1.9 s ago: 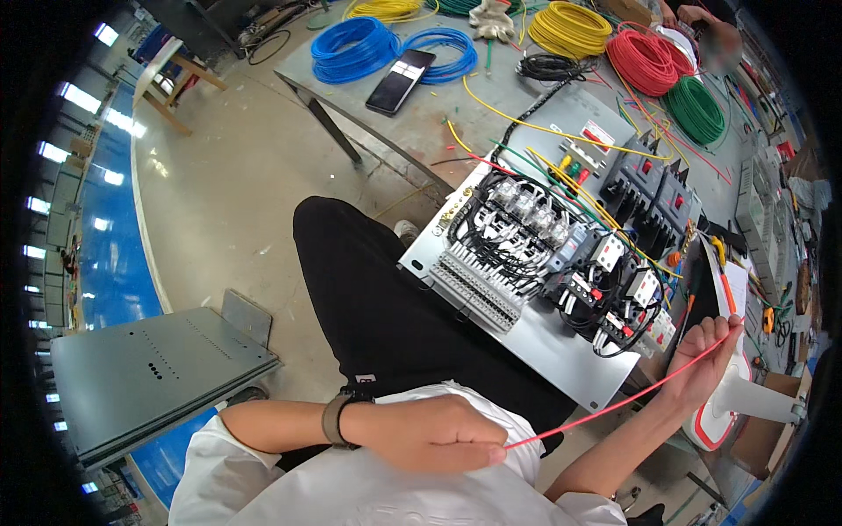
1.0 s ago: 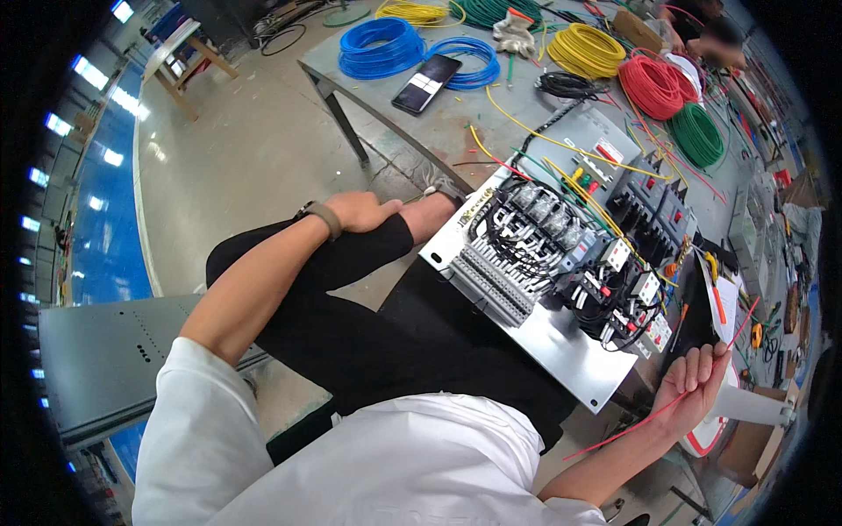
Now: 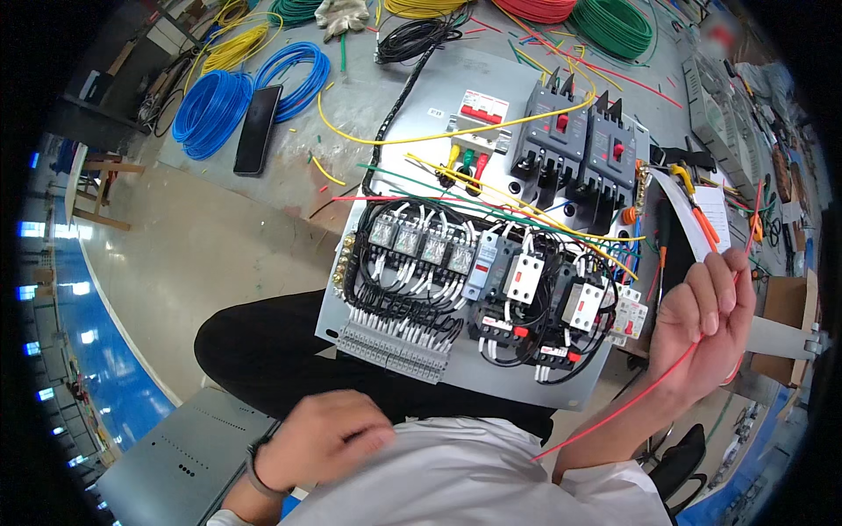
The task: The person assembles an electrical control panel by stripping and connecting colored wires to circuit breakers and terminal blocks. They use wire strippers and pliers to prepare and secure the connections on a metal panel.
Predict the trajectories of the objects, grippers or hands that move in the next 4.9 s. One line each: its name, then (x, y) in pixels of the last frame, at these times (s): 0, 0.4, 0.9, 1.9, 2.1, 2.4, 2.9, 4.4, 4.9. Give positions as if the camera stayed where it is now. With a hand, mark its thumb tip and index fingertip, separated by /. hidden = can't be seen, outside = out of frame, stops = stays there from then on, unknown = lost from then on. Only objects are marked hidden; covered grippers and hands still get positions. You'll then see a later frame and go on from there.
red wire piece: (691, 350) (678, 310) (670, 327) (645, 244) (652, 242) (670, 249) (675, 251) (688, 257) (691, 257)
left hand: (390, 436)/(384, 431) (508, 452)/(500, 438) (506, 459)/(495, 456) (518, 420)/(486, 443) (519, 425)/(496, 433) (524, 423)/(523, 384) (522, 402)/(530, 372) (526, 411)/(522, 406) (520, 414)/(516, 412)
right hand: (749, 273)/(741, 260) (738, 227)/(736, 210) (734, 231)/(730, 209) (598, 341)/(585, 323) (600, 337)/(585, 321) (618, 329)/(603, 303) (589, 352)/(585, 327) (550, 398)/(583, 360) (547, 396)/(578, 365)

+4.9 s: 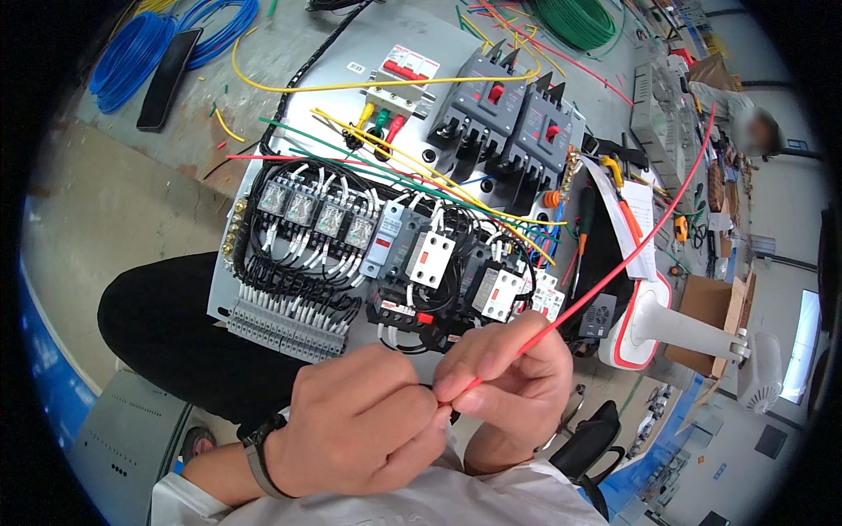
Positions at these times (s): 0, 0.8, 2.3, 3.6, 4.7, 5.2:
red wire piece: (629, 259) (572, 296) (515, 319) (366, 394) (418, 389) (520, 352)
left hand: (429, 409)/(424, 409) (436, 452)/(384, 461) (298, 436)/(291, 424) (420, 407)/(451, 365) (375, 407)/(408, 360) (388, 397)/(398, 361)
right hand: (458, 395)/(492, 362) (552, 332)/(544, 311) (644, 269)/(612, 254) (520, 392)/(482, 373) (612, 341)/(574, 326) (606, 330)/(583, 303)

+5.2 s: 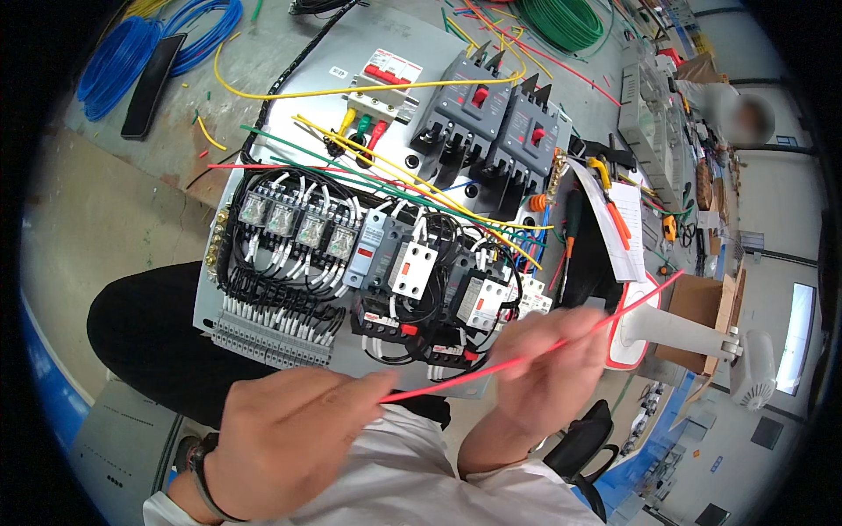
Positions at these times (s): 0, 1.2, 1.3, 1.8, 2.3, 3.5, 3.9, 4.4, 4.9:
red wire piece: (507, 364) (574, 253) (572, 249) (583, 279) (571, 320) (419, 386) (420, 389) (411, 381) (515, 303)
left hand: (373, 411)/(383, 375) (458, 447)/(436, 458) (459, 443)/(432, 449) (459, 455)/(418, 467) (452, 487)/(413, 496) (403, 402)/(435, 355) (395, 406)/(435, 361) (381, 406)/(403, 356) (352, 409)/(359, 381)
right hand: (595, 339)/(570, 312) (483, 404)/(502, 342) (464, 416)/(491, 352) (507, 391)/(530, 337) (591, 301)/(590, 256) (606, 353)/(558, 331) (604, 346)/(552, 341) (599, 322)/(560, 314) (595, 248)/(572, 226)

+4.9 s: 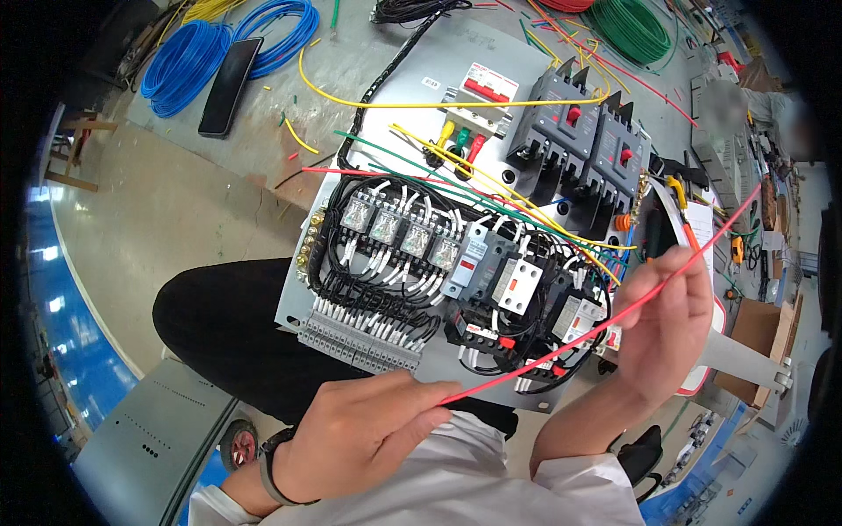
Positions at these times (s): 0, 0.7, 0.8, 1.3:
red wire piece: (608, 323) (505, 279) (468, 272) (437, 277)
left hand: (439, 415)/(450, 388) (374, 430)/(381, 421) (343, 431)/(348, 423) (323, 427)/(330, 421)
right hand: (679, 274)/(659, 251) (610, 235)/(607, 194) (616, 228)/(615, 191) (567, 111)/(563, 103)

